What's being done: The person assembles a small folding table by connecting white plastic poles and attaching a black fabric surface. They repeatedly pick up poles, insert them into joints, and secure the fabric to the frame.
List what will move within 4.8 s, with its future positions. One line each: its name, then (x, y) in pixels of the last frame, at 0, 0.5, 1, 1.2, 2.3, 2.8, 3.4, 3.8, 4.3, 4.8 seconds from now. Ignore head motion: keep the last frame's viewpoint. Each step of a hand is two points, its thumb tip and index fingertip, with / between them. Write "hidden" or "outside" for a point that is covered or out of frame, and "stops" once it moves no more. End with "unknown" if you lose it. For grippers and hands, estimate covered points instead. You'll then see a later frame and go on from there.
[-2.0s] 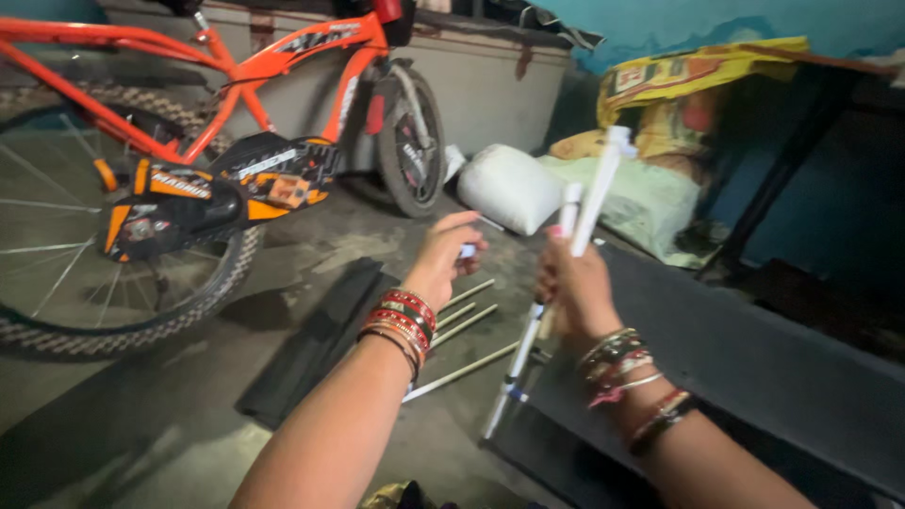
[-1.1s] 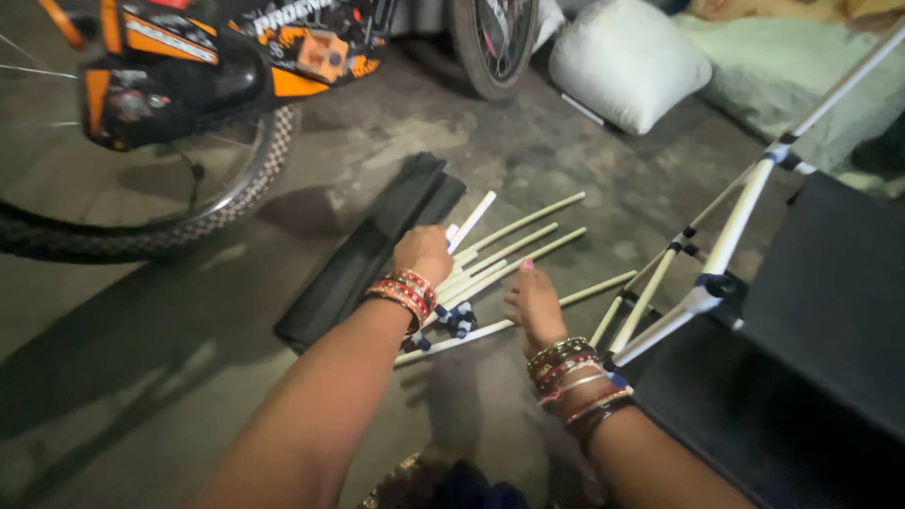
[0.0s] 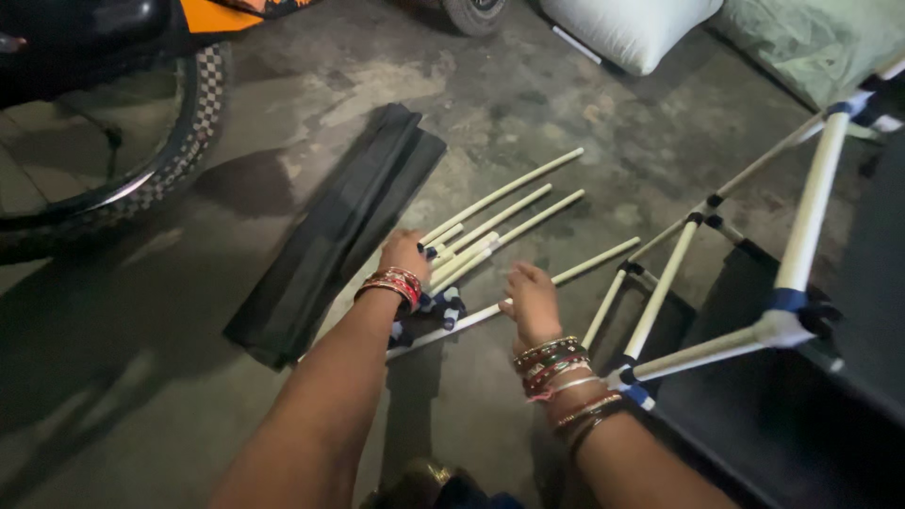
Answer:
left hand: (425, 258)/(422, 241) (561, 194)/(558, 153) outside outside outside outside outside outside outside outside
right hand: (516, 277)/(518, 268) (671, 179)/(659, 140) outside outside outside outside outside outside outside outside

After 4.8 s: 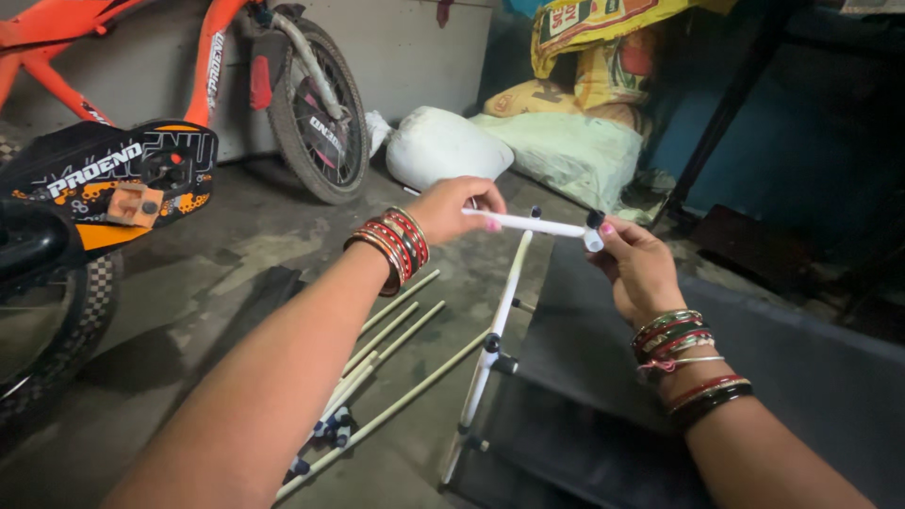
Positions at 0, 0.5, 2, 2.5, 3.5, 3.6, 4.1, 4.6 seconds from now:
short white pole with connector: (534, 225) (532, 223) (361, 358) (335, 363) hidden hidden hidden hidden
left hand: (502, 223)/(498, 215) (484, 213)/(486, 213) (359, 382)/(353, 373) (335, 384)/(341, 374) (497, 284)/(497, 285) (500, 285)/(502, 280) (714, 300)/(698, 272) outside
right hand: (606, 224)/(597, 221) (594, 229)/(587, 215) (386, 386)/(392, 381) (406, 383)/(405, 383) (581, 284)/(589, 255) (638, 289)/(646, 255) outside outside

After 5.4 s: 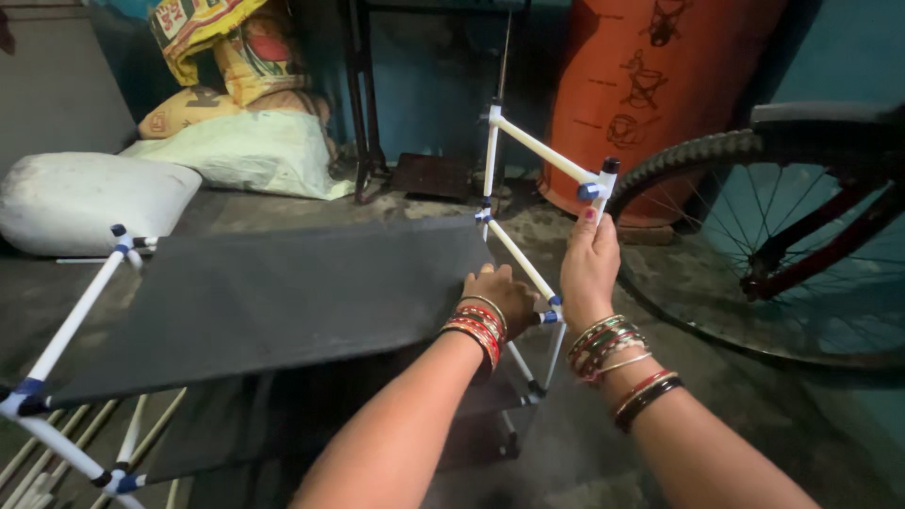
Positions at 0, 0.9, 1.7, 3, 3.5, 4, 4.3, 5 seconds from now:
short white pole with connector: (591, 233) (590, 233) (609, 228) (538, 212) (396, 154) outside outside outside
left hand: (544, 319)/(532, 304) (536, 305)/(526, 304) (530, 305)/(529, 302) (470, 170)/(467, 191) (403, 175)/(403, 174) outside outside outside
right hand: (590, 208)/(576, 231) (615, 207)/(589, 251) (631, 213)/(599, 245) (554, 230)/(566, 232) (414, 195)/(403, 173) outside outside outside/(28, 502)

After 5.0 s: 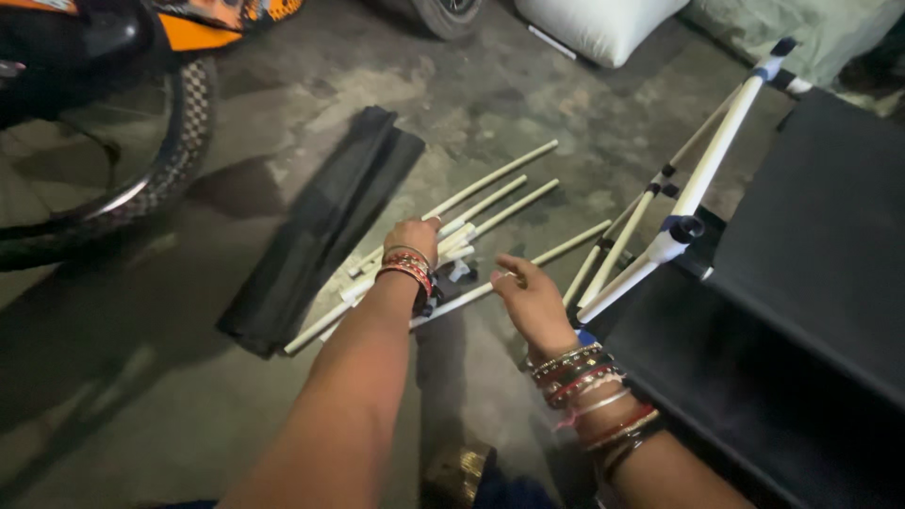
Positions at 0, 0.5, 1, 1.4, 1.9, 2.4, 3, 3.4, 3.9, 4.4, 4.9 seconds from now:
left hand: (426, 243)/(436, 231) (451, 269)/(461, 248) (470, 214)/(466, 198) (618, 91)/(621, 67) outside unknown
right hand: (496, 278)/(499, 263) (502, 280)/(502, 264) (533, 263)/(533, 240) (856, 333)/(807, 231) unknown

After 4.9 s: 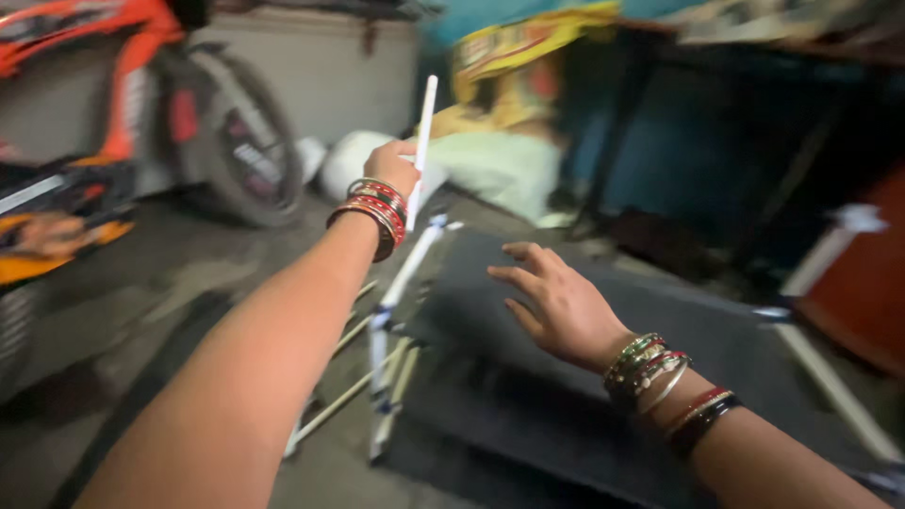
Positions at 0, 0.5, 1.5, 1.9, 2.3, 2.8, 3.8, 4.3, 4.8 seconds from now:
plain white plastic pole: (421, 153) (300, 332) hidden hidden hidden hidden hidden hidden hidden
short white pole with connector: (820, 257) (820, 257) (820, 257) (820, 257) (820, 257) (820, 257) (892, 270) (880, 275) (889, 265)
left hand: (410, 173)/(419, 159) (287, 348)/(294, 337) (287, 339)/(286, 329) (353, 206)/(361, 198) (600, 166)/(606, 158) (781, 280)/(791, 271) (738, 320)/(744, 307) (726, 329)/(738, 311) (715, 330)/(720, 311)
right hand: (509, 307)/(493, 272) (346, 404)/(326, 384) (363, 402)/(341, 375) (513, 344)/(486, 311) (782, 289)/(774, 260) outside (855, 280)/(862, 281) (843, 292)/(857, 295) (869, 278)/(871, 261)

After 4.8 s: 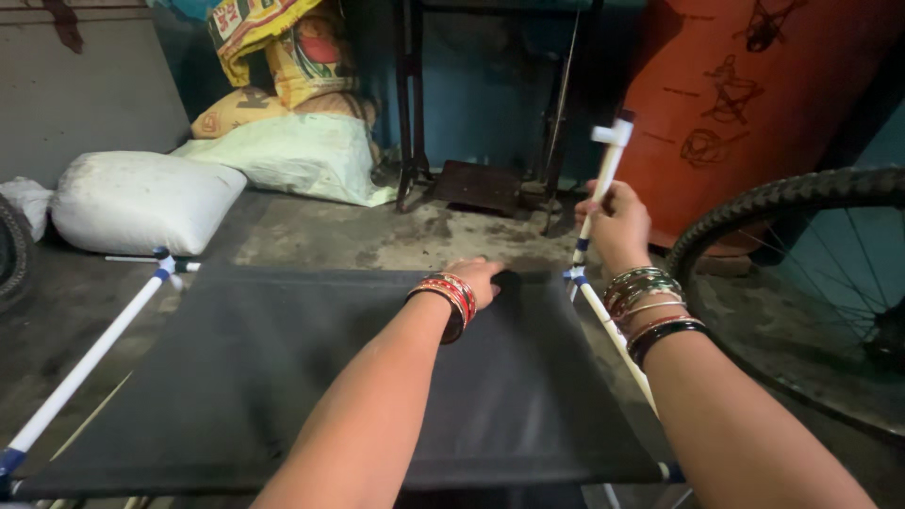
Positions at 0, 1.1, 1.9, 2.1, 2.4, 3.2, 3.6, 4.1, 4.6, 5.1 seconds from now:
short white pole with connector: (601, 189) (269, 208) outside outside outside hidden hidden hidden hidden hidden
left hand: (496, 290)/(500, 267) (239, 222)/(262, 219) outside outside outside outside outside (193, 346)/(189, 336) (102, 371)/(107, 356) (72, 361)/(86, 328)
right hand: (591, 205)/(590, 188) (293, 255)/(277, 221) outside outside outside outside outside (276, 443)/(279, 380) (327, 386)/(322, 363) (121, 380)/(107, 346)

